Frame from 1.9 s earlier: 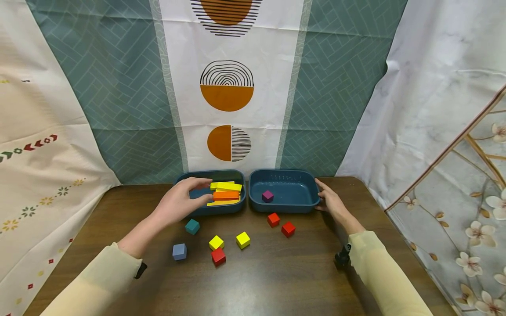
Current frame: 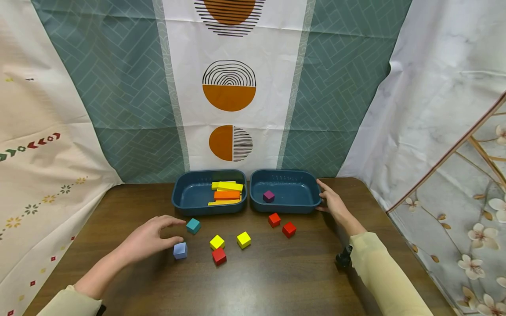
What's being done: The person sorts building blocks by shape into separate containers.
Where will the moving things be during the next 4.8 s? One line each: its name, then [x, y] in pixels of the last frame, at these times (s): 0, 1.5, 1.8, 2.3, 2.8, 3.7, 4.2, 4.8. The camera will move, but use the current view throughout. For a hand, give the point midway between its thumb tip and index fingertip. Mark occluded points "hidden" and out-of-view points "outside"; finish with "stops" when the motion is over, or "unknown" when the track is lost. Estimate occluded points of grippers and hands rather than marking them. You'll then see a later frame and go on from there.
light blue cube: [180, 250] [180, 250] [180, 250] [181, 244] [190, 230] [223, 201] [244, 188] [255, 185]
left hand: [181, 232] [176, 251] [176, 251] [176, 245] [185, 232] [219, 203] [240, 192] [252, 187]

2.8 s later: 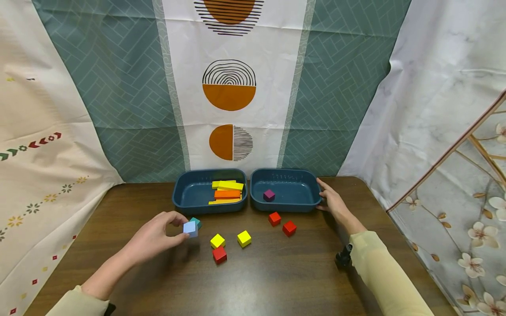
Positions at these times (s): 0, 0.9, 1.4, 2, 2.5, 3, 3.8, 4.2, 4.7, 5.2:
light blue cube: [191, 229] [223, 200] [244, 188] [255, 184] [261, 184] [264, 186] [260, 196] stops
left hand: [186, 231] [219, 202] [240, 191] [252, 187] [258, 186] [260, 188] [258, 183] [255, 182] [246, 180] [238, 182]

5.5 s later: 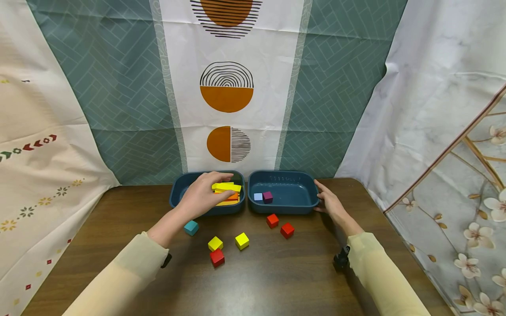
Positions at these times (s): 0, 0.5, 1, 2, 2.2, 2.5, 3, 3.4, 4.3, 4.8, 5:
teal cube: [191, 227] [191, 227] [191, 227] [191, 227] [191, 227] [190, 226] [191, 226] [191, 227] [193, 226] [198, 220] [201, 217]
left hand: [231, 186] [217, 194] [194, 204] [183, 224] [185, 227] [186, 231] [186, 232] [184, 232] [187, 230] [193, 225] [195, 221]

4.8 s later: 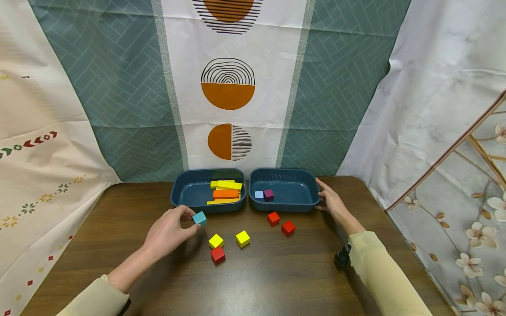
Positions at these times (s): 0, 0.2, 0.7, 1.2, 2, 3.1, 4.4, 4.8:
teal cube: [199, 219] [202, 215] [213, 204] [232, 193] [253, 187] [273, 183] [281, 188] [282, 193]
left hand: [194, 222] [196, 219] [207, 207] [226, 197] [248, 190] [269, 186] [277, 190] [278, 190]

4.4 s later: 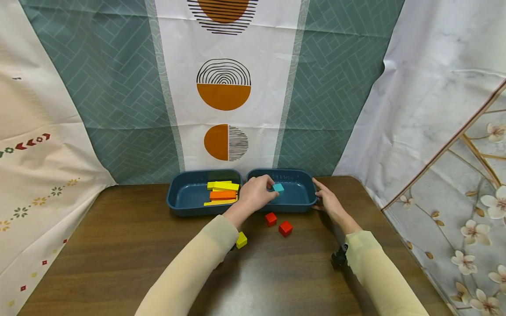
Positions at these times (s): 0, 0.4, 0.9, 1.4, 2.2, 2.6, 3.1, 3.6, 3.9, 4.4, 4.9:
teal cube: [277, 189] [279, 194] [283, 199] stops
left hand: [274, 190] [275, 190] [271, 184] [267, 183] [249, 184] [233, 190] [219, 213] [209, 233] [208, 237] [209, 242] [210, 244]

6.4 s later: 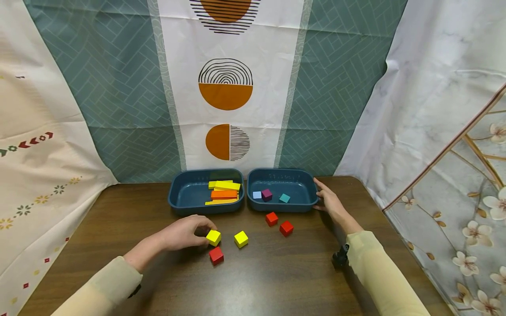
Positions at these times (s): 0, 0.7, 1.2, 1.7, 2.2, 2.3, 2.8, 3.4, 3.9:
yellow cube: [213, 237] [216, 231] [220, 224] [230, 215] [241, 207] [242, 205] [250, 195] [259, 189] [264, 189]
left hand: [210, 238] [213, 231] [216, 225] [225, 217] [236, 209] [238, 207] [246, 197] [255, 191] [260, 190]

